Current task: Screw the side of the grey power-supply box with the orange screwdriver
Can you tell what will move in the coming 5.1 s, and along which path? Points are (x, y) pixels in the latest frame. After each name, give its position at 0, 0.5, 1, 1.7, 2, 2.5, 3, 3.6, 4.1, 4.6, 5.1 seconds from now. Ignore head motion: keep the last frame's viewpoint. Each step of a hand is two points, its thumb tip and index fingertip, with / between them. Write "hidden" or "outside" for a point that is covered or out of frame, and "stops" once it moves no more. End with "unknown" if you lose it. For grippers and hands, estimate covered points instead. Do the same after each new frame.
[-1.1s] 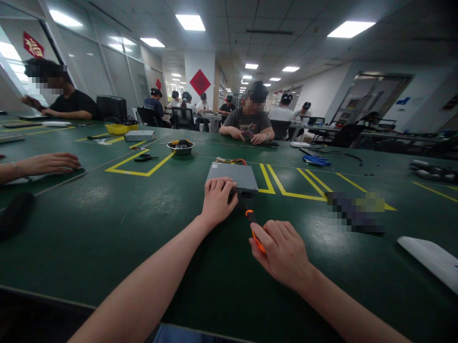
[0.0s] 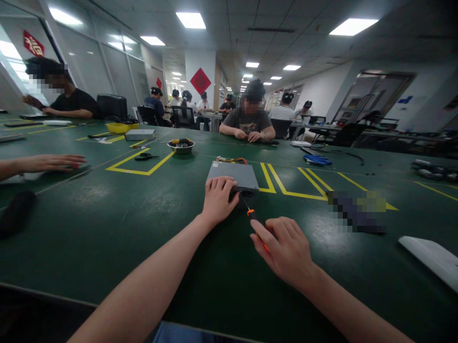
grey power-supply box: (233, 181) (234, 180) (233, 180) (233, 180) (233, 180) (233, 180) (233, 180) (234, 184) (245, 185) (245, 181) (248, 182)
orange and black screwdriver: (255, 224) (258, 226) (254, 227) (257, 227) (255, 228) (252, 228) (280, 193) (271, 192) (294, 184) stops
left hand: (237, 194)/(237, 185) (237, 193)/(237, 186) (236, 193)/(237, 186) (237, 193)/(237, 186) (237, 193)/(237, 186) (237, 193)/(238, 186) (236, 193)/(238, 185) (207, 174)/(215, 181) (210, 172)/(220, 170) (214, 168)/(224, 163) (223, 182)/(226, 166)
right hand: (255, 236)/(253, 226) (253, 235)/(256, 221) (251, 238)/(250, 229) (252, 234)/(254, 223) (249, 236)/(251, 226) (253, 237)/(249, 234) (269, 202)/(268, 200) (264, 199)/(270, 190) (284, 196)/(292, 182) (278, 193)/(286, 181) (279, 195)/(291, 183)

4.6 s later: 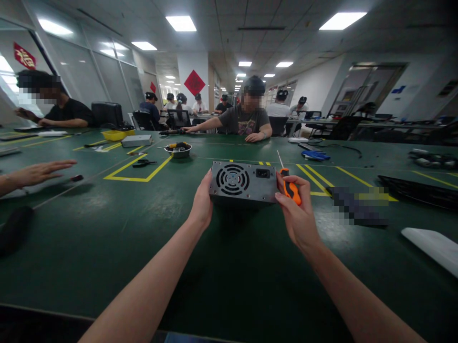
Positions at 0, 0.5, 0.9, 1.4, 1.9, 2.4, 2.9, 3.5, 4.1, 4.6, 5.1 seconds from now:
orange and black screwdriver: (288, 182) (291, 182) (279, 186) (280, 189) (281, 188) (283, 238) (282, 232) (281, 231) (276, 235) (278, 232) (281, 234)
left hand: (212, 172)/(221, 166) (222, 185)/(223, 169) (218, 195)/(217, 173) (219, 199)/(219, 178) (224, 199)/(226, 177) (236, 205)/(246, 188) stops
right hand: (278, 194)/(285, 180) (279, 195)/(290, 182) (269, 199)/(277, 187) (271, 196)/(277, 190) (270, 196)/(272, 188) (283, 249)/(280, 240) (280, 241)/(278, 234) (280, 240)/(277, 232) (283, 244)/(277, 245) (283, 248)/(274, 240) (281, 251)/(277, 243)

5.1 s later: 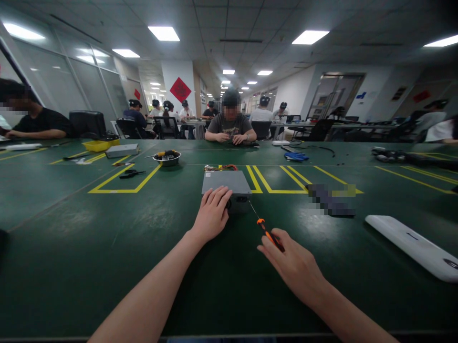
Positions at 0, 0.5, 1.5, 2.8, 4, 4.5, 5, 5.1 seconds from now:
orange and black screwdriver: (266, 232) (265, 229) (260, 230) (258, 234) (253, 231) (250, 237) (247, 233) (247, 233)
left hand: (225, 209)/(233, 193) (226, 209)/(233, 192) (225, 207)/(233, 193) (225, 206)/(233, 193) (231, 201)/(232, 193) stops
right hand: (266, 246)/(263, 240) (266, 242)/(261, 235) (264, 248)/(251, 239) (263, 262)/(255, 246) (252, 263)/(251, 243) (258, 273)/(247, 251) (252, 264)/(242, 245) (252, 263)/(242, 245)

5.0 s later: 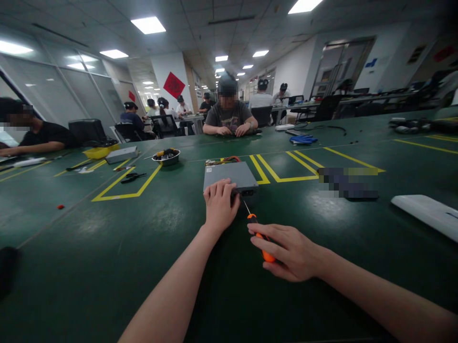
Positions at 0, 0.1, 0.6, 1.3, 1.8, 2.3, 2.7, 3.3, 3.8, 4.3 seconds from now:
orange and black screwdriver: (257, 231) (257, 230) (253, 232) (249, 231) (254, 226) (251, 231) stops
right hand: (266, 264)/(253, 244) (266, 264)/(253, 244) (257, 268)/(252, 249) (255, 267)/(247, 251) (266, 258)/(251, 241) (262, 268)/(245, 251) (259, 274)/(245, 250) (258, 269)/(244, 254) stops

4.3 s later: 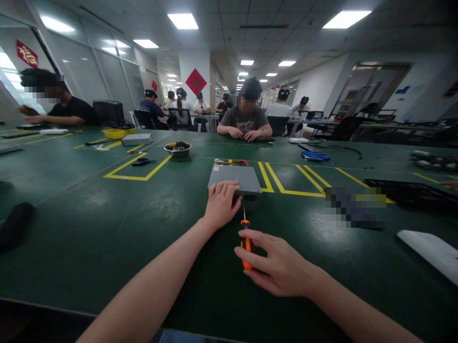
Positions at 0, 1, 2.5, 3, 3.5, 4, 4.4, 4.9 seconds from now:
orange and black screwdriver: (245, 234) (271, 230) (259, 232) (257, 231) stops
right hand: (250, 269)/(238, 254) (277, 255)/(266, 239) (258, 266)/(249, 240) (259, 262)/(251, 237) (254, 263)/(249, 239) (255, 257)/(246, 236) (256, 257)/(251, 236) (254, 259)/(252, 239)

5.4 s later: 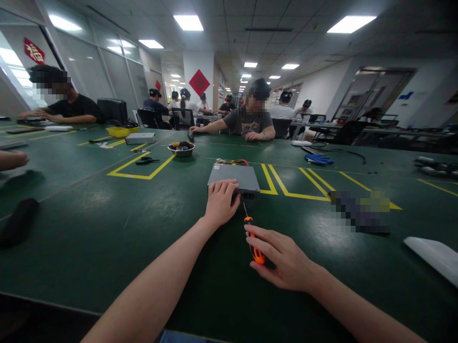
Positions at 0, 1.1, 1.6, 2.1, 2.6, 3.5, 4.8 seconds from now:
right hand: (256, 262)/(247, 242) (242, 267)/(238, 248) stops

